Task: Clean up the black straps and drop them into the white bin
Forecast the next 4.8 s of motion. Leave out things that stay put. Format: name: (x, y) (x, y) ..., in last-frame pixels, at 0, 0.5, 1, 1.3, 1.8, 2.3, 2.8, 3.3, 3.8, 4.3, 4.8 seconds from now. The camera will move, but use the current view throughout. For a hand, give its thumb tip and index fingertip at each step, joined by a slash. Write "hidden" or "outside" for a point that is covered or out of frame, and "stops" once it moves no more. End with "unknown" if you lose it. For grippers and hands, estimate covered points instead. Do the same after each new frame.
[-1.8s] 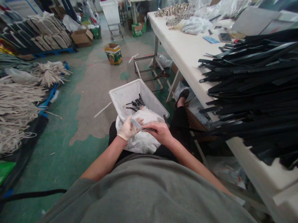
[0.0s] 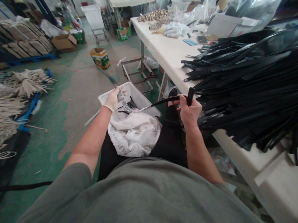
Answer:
black strap: (190, 97) (175, 102) (152, 113) (144, 117) (147, 115) (142, 122) (144, 113) (148, 110) (145, 122) (147, 123) (141, 127)
white plastic bag: (135, 133) (138, 132) (128, 137) (126, 143) (121, 147) (121, 145) (126, 141) (129, 140) stops
left hand: (120, 87)/(123, 91) (135, 134)/(130, 136) (122, 116)/(123, 120) (125, 124)/(121, 125) (125, 128)/(127, 128) (125, 124)/(128, 119) (141, 135)/(141, 137) (135, 124)/(136, 126) (134, 122)/(136, 123) (139, 124)/(140, 127) (131, 118)/(132, 121)
right hand: (180, 95)/(177, 96) (171, 102)/(167, 103) (148, 115)/(144, 119) (138, 121)/(136, 125) (137, 124)/(135, 117) (136, 133)/(140, 133) (136, 121)/(136, 123) (141, 113)/(140, 120) (136, 128)/(137, 132) (140, 127)/(141, 130) (134, 133)/(136, 139)

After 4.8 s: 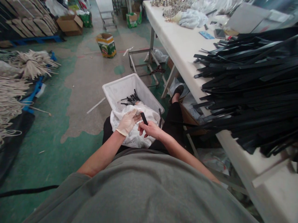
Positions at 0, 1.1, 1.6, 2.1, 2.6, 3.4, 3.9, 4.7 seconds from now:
black strap: (145, 120) (145, 112) (148, 114) (148, 111) (151, 114) (154, 119) (151, 146) (155, 113)
left hand: (137, 109)/(136, 112) (137, 105)/(140, 107) (139, 104)/(142, 105) (141, 104)/(144, 104) (142, 106)/(143, 107) (132, 106)/(140, 109) (144, 122)/(148, 121) (160, 122)/(161, 126)
right hand: (137, 125)/(139, 131) (147, 117)/(144, 104) (150, 117)/(148, 102) (151, 116)/(148, 103) (149, 118)/(145, 106) (160, 117)/(154, 122) (166, 99)/(161, 100) (156, 102)/(149, 102)

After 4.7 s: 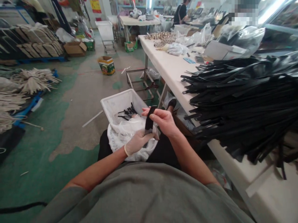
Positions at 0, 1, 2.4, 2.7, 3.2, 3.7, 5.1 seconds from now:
right hand: (150, 114)/(144, 114) (160, 118)/(158, 114) (141, 120)/(135, 122) (146, 116)/(140, 118) (144, 120)/(138, 123) (174, 143)/(170, 135) (140, 137)/(138, 136)

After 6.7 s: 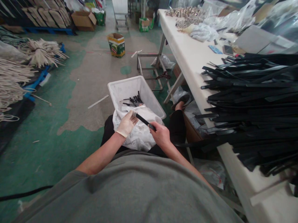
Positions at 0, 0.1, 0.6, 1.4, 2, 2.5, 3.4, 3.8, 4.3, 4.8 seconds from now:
black strap: (145, 122) (146, 122) (142, 116) (142, 118) (143, 121) (140, 118) (148, 122) (146, 123) (148, 123) (138, 145)
left hand: (133, 110)/(133, 114) (137, 113)/(137, 116) (136, 108)/(136, 110) (141, 115)/(143, 119) (139, 113)/(141, 116) (136, 109)/(139, 111) (143, 117)/(145, 120) (140, 115)/(143, 118) (140, 118)/(144, 123) (135, 106)/(138, 104)
right hand: (150, 127)/(148, 126) (148, 125)/(147, 126) (146, 119)/(147, 125) (143, 122)/(143, 127) (143, 123)/(143, 128) (144, 120)/(145, 126) (146, 123)/(147, 129) (149, 123)/(148, 127) (145, 123)/(143, 122) (164, 122)/(159, 128)

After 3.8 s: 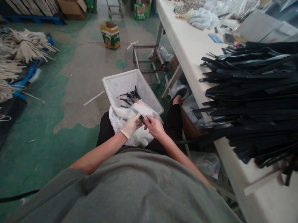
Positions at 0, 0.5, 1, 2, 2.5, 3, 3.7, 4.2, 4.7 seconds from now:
black strap: (142, 120) (144, 119) (133, 142) (151, 118) (147, 118) (136, 85) hidden hidden hidden
black strap: hidden hidden hidden hidden (215, 96) (183, 103) (162, 123) (162, 122) (155, 118)
white plastic bag: (135, 126) (135, 126) (135, 126) (135, 126) (135, 126) (135, 126) (137, 127) (147, 132) (141, 131)
left hand: (136, 111)/(139, 114) (136, 114)/(141, 119) (130, 102)/(133, 100) (153, 126)/(154, 122) (149, 125)/(147, 132) (137, 92)/(134, 91) (125, 121)/(124, 120) (150, 114)/(152, 116) (146, 109)/(147, 109)
right hand: (146, 119)/(145, 124) (141, 119)/(139, 119) (160, 118)/(155, 125) (148, 115)/(145, 115) (207, 91)/(198, 92) (179, 99)/(176, 96) (154, 119)/(150, 122) (153, 125)/(149, 126) (144, 121)/(145, 116)

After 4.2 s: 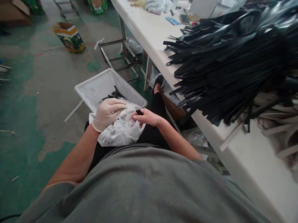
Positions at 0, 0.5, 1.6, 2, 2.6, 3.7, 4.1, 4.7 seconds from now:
black strap: (140, 113) (132, 111) (130, 100) (132, 108) (125, 122) (116, 106) (119, 107) (122, 108)
left hand: (125, 109)/(128, 110) (120, 106)/(123, 105) (125, 123)/(128, 122) (118, 114)/(120, 115) (118, 109)/(119, 113) (108, 100)/(110, 99) (113, 102)/(115, 102) (117, 104)/(120, 104)
right hand: (130, 119)/(129, 121) (122, 117)/(123, 113) (123, 104)/(123, 106) (122, 113)/(124, 115) (115, 130)/(120, 129) (123, 111)/(119, 101) (123, 110)/(119, 101) (126, 111)/(122, 102)

